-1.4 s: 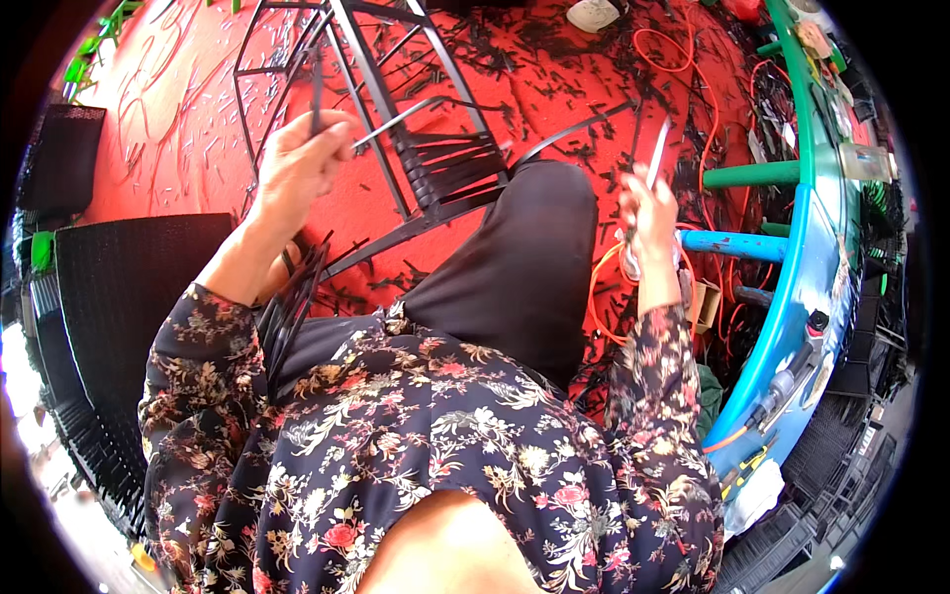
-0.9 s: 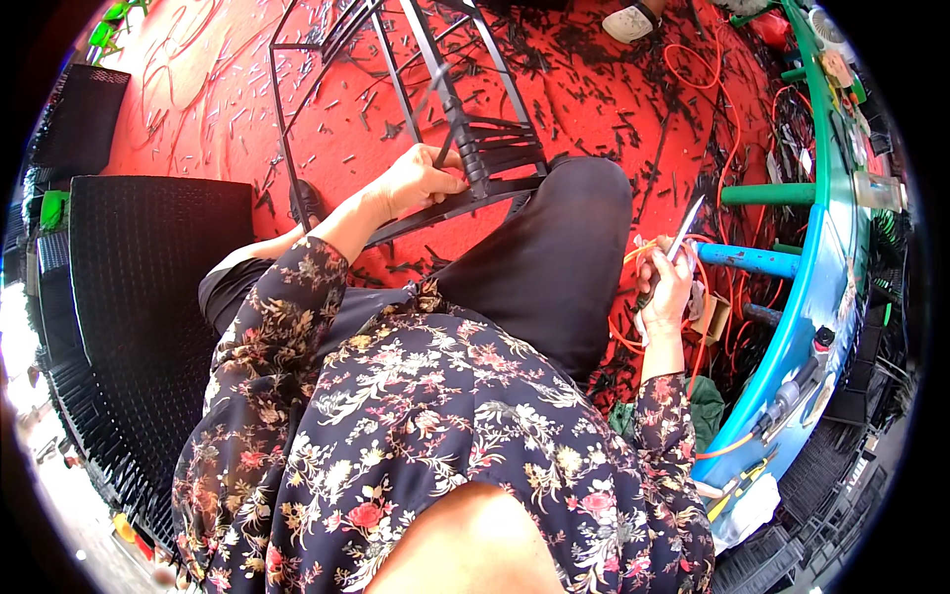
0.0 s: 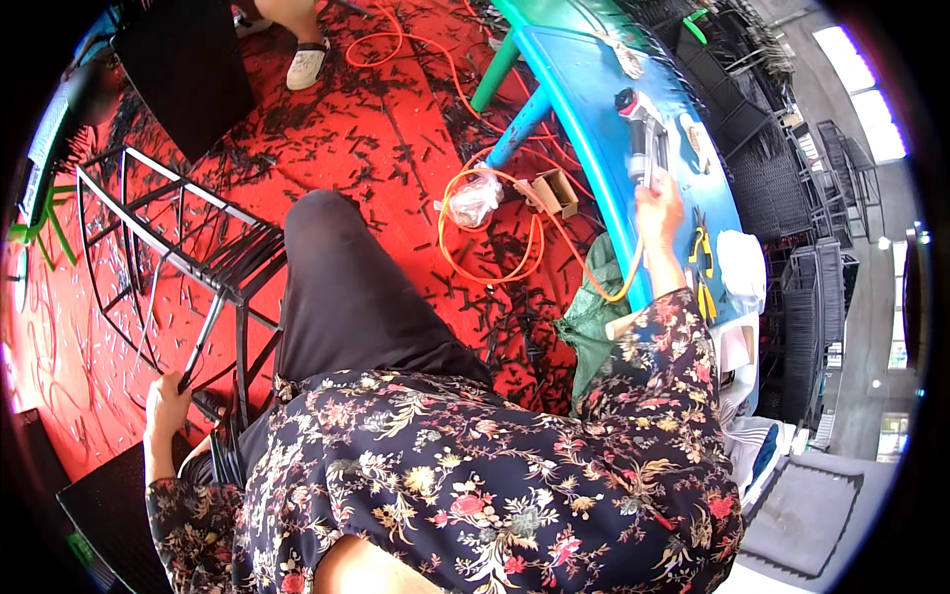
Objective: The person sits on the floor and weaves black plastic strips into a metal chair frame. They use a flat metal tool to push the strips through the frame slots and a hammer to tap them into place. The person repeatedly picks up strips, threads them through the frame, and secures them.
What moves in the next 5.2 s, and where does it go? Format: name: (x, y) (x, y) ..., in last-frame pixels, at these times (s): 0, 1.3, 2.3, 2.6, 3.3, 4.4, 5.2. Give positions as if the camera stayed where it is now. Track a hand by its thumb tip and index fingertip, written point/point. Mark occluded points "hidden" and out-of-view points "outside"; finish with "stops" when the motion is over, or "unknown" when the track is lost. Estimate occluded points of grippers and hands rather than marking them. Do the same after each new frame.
yellow-handled cutters: (702, 263) (654, 182) (207, 327) (226, 338) (256, 285) (272, 263) (678, 244)
long black plastic strip: (193, 364) (125, 373) (131, 381) (138, 338) (153, 277) (189, 270) (115, 325)
left hand: (185, 390)/(178, 392) (123, 394)/(116, 385) (104, 348)/(115, 348) (110, 299)/(125, 299) (128, 235)/(144, 238) (165, 222)/(190, 230) (126, 319)/(133, 326)
right hand: (642, 186)/(653, 170) (683, 145)/(659, 147) (285, 209)/(280, 277) (276, 275)/(273, 318) (266, 306)/(252, 255) (272, 283)/(268, 254) (677, 190)/(698, 203)

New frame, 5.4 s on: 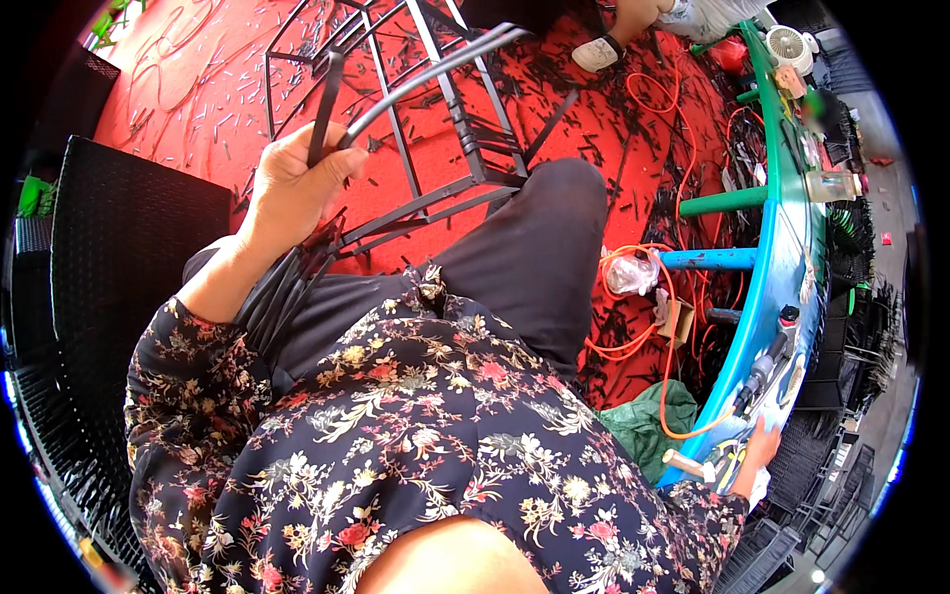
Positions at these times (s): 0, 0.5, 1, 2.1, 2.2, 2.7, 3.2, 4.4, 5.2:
black metal chair frame: (401, 111) (401, 111) (401, 111) (401, 111) (401, 111) (401, 111) (401, 111) (385, 119) (329, 145)
long black plastic strip: (341, 141) (450, 147) (416, 98) (416, 158) (381, 162) (503, 153) (546, 167) (399, 136) (338, 183)
left hand: (359, 152)/(355, 158) (394, 201)/(380, 180) (112, 196)/(108, 196) (367, 185)/(362, 174) (349, 184)/(351, 169) (321, 162)/(321, 151) (404, 186)/(399, 186) (342, 216)/(342, 211) (292, 258)/(299, 234)
right hand: (763, 418)/(777, 425) (554, 136)/(556, 128) (724, 172)/(718, 174) (487, 171)/(482, 120) (426, 177)/(415, 127) (740, 179)/(737, 178) (714, 177)/(706, 181) (503, 92)/(485, 123) (466, 86)/(457, 121)

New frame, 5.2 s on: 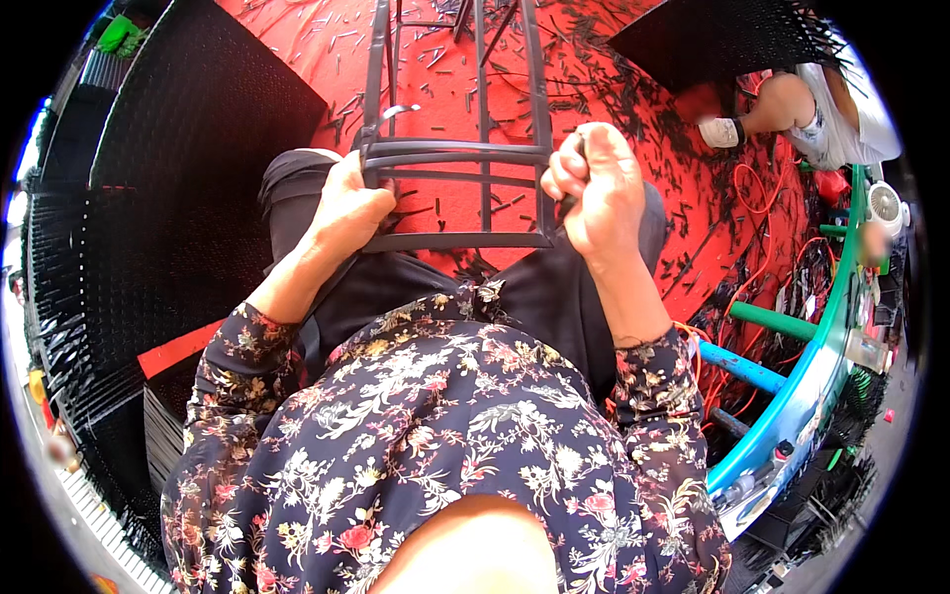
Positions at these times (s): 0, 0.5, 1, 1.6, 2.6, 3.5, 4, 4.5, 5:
black metal chair frame: (457, 111) (556, 164) (577, 161) (580, 149) (572, 141) (570, 139) (582, 129) stops
long black plastic strip: (457, 151) (505, 184) (518, 180) (545, 243) (568, 220) (592, 193) (504, 222) (559, 188) (536, 164)
left hand: (382, 195)/(397, 177) (427, 149)/(418, 125) (445, 116)/(439, 94) (450, 116)/(448, 95) (443, 97)/(439, 81) (445, 90)/(444, 78) (443, 93)/(442, 80) stops
right hand: (605, 123)/(583, 148) (627, 237)/(600, 252) (616, 264)/(587, 279) (621, 270)/(609, 239) (614, 203)/(599, 221) (564, 309)/(574, 310) (496, 199)/(495, 196) (545, 192)/(532, 207) (609, 300)/(591, 307)

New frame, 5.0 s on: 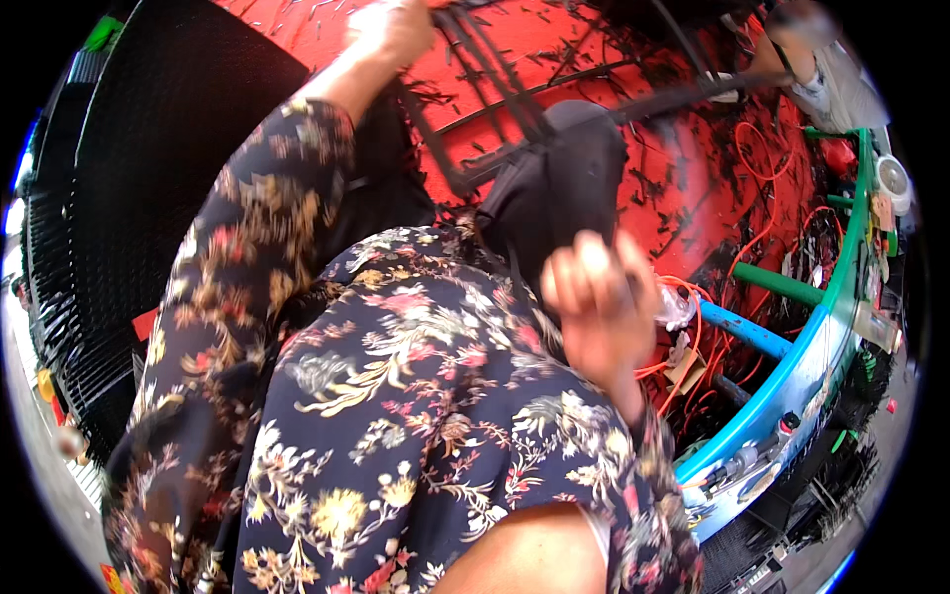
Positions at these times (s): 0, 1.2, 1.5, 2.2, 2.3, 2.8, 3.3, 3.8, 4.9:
black metal chair frame: (564, 67) (513, 101) stops
long black plastic strip: (520, 104) outside outside outside outside (629, 92) (579, 109) (581, 129) (463, 31)
bundle of black plastic strips: hidden (275, 199) (275, 199) (275, 199) (275, 199) (349, 152) (352, 165) (352, 167) (332, 43)
left hand: (422, 41)/(415, 36) outside outside outside unknown
right hand: (610, 246)/(590, 255) (596, 11)/(609, 16) outside (352, 22)/outside (349, 23)/(351, 20) (617, 156)/(580, 136) (569, 178)/(541, 164) (562, 187)/(540, 174) outside/(428, 13)

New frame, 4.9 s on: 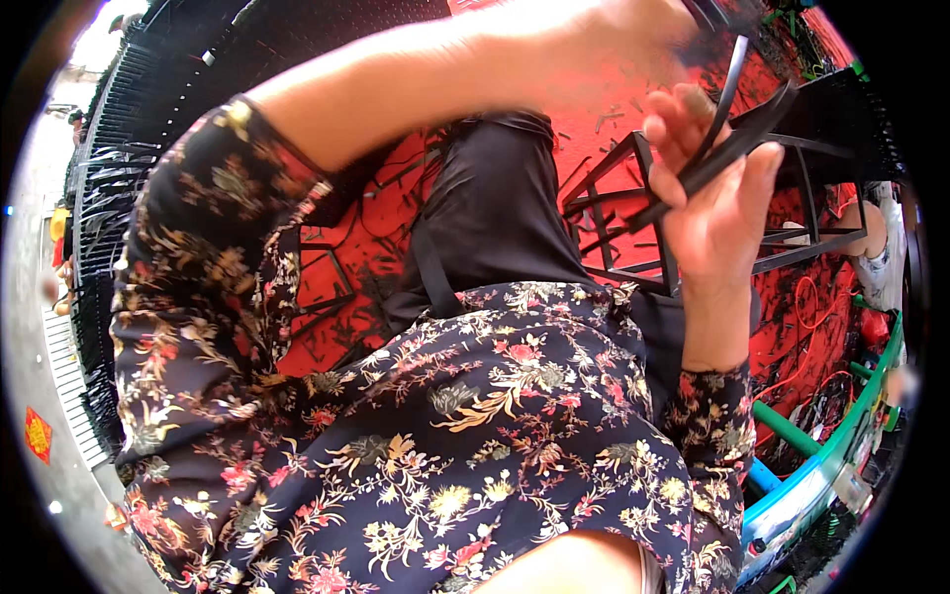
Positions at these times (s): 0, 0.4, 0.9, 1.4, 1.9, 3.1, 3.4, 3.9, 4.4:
bundle of black plastic strips: (698, 89) (783, 82) (783, 152) (807, 426) (767, 405) (813, 409) (800, 357) (757, 363) (763, 314)
loose black plastic strip: hidden hidden (507, 94) (529, 71) (428, 128) outside (662, 188) (637, 239) (611, 252)
left hand: (647, 98)/(643, 71) (708, 124)/(683, 90) (537, 53)/(554, 23) (474, 37)/(464, 13) (391, 163)/(381, 134) outside (779, 338)/(781, 280) (773, 332)/(769, 270) (754, 338)/(775, 276)

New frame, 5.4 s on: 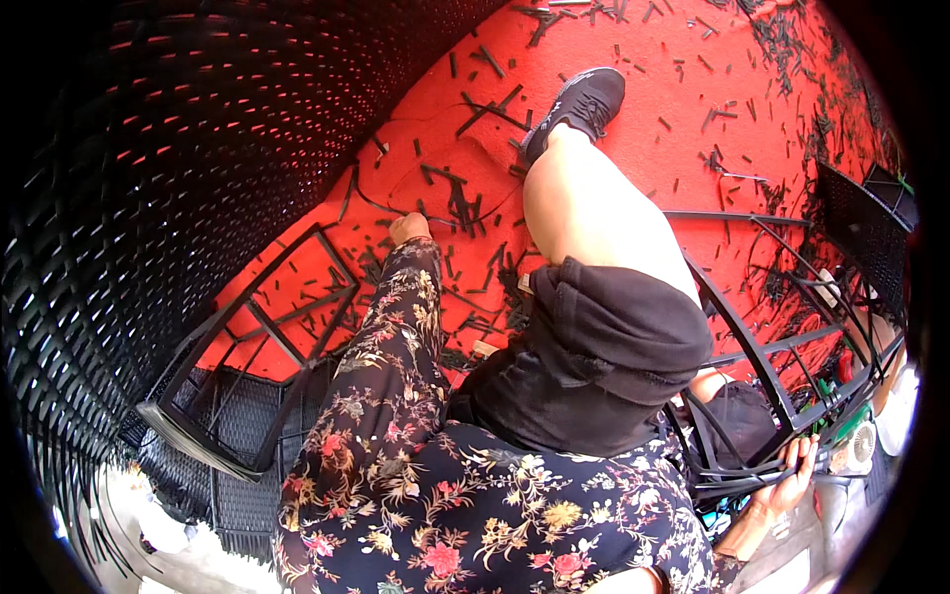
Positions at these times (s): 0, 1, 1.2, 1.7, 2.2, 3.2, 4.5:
black metal chair frame: (764, 334) (764, 334) (764, 334) (764, 334) (764, 334) (791, 250) (823, 366)
bundle of black plastic strips: (764, 468) (774, 413) (761, 380) (831, 337) (816, 238) hidden (842, 163)
left hand: (414, 208)/(414, 216) outside (801, 132)/(802, 129) (800, 325)/(849, 316) (795, 239)/(801, 210) unknown
right hand: (817, 443)/(814, 435) (843, 412)/(845, 398) (835, 367)/(838, 350) (850, 327)/(853, 315) (824, 292)/(818, 236) (777, 262)/(785, 238) unknown

